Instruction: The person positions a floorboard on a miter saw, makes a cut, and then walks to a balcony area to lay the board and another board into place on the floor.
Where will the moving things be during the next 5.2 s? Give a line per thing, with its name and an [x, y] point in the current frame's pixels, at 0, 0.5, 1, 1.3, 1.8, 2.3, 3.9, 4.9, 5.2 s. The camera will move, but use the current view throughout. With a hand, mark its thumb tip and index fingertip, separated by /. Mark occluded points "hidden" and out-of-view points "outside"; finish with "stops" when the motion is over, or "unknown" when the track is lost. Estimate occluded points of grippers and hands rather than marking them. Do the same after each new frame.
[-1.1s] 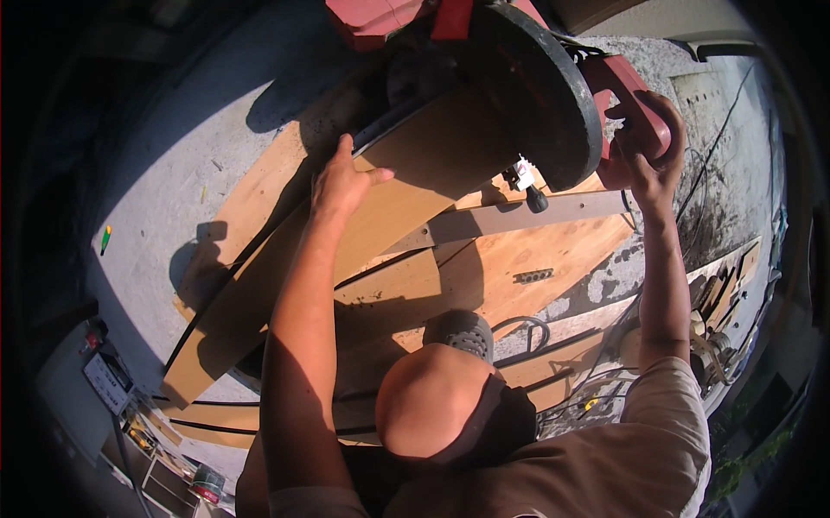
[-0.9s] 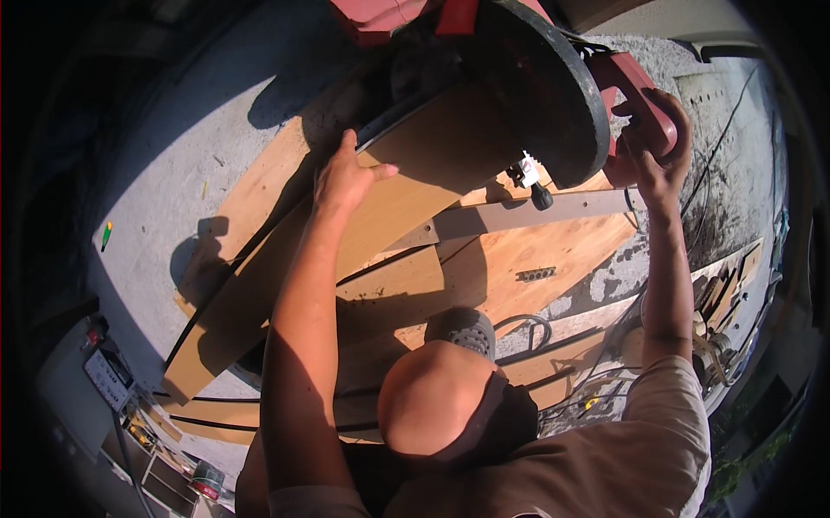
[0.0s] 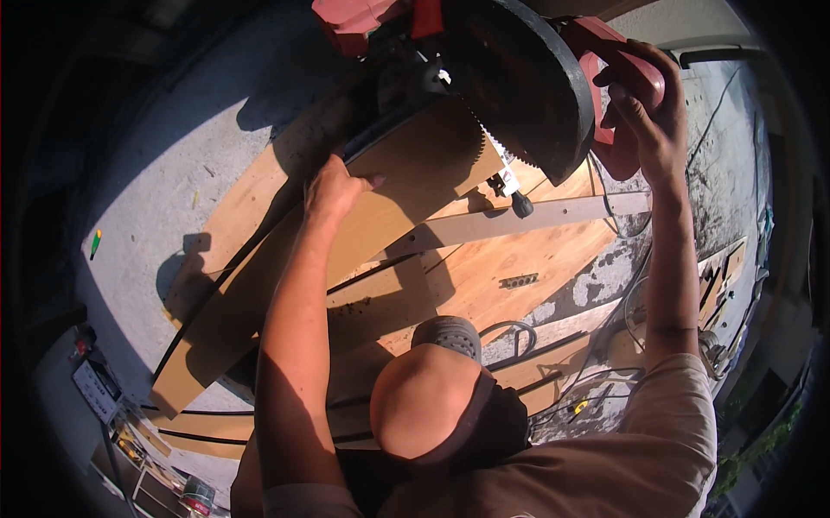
red and black miter saw: [521, 78] [524, 69] [524, 74] [524, 81] [524, 80] [522, 79] [520, 101] [525, 73] [526, 76]
left hand: [378, 179]/[343, 153] [379, 178]/[350, 169] [377, 178]/[347, 168] [375, 178]/[345, 165] [377, 176]/[346, 161] [378, 176]/[349, 159] [378, 175]/[336, 141] [378, 176]/[343, 150] [380, 177]/[345, 153]
right hand: [621, 86]/[632, 46] [632, 43]/[629, 19] [636, 51]/[634, 24] [639, 63]/[635, 30] [639, 69]/[636, 36] [637, 72]/[636, 41] [619, 143]/[625, 116] [638, 59]/[632, 32] [641, 54]/[636, 25]

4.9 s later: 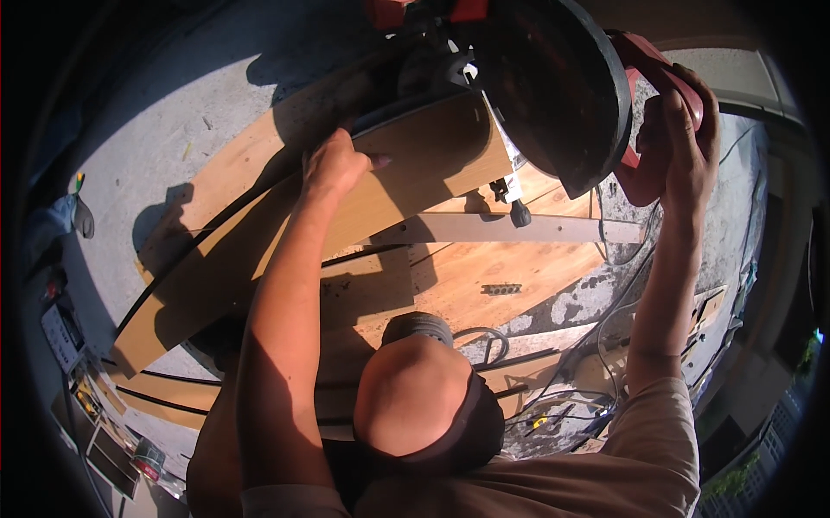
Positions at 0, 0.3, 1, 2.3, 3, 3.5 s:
long tan floorboard: [309, 218] [311, 218] [317, 214] [315, 211] [299, 221] [286, 227]
red and black miter saw: [558, 85] [558, 88] [555, 103] [544, 119] [555, 44] outside
left hand: [381, 158]/[349, 126] [382, 160]/[350, 129] [382, 157]/[349, 122] [383, 157]/[344, 112] [385, 160]/[352, 111] [364, 178]/[329, 132]
right hand: [674, 99]/[672, 72] [678, 96]/[677, 67] [669, 125]/[670, 96] [632, 183]/[646, 157] outside unknown

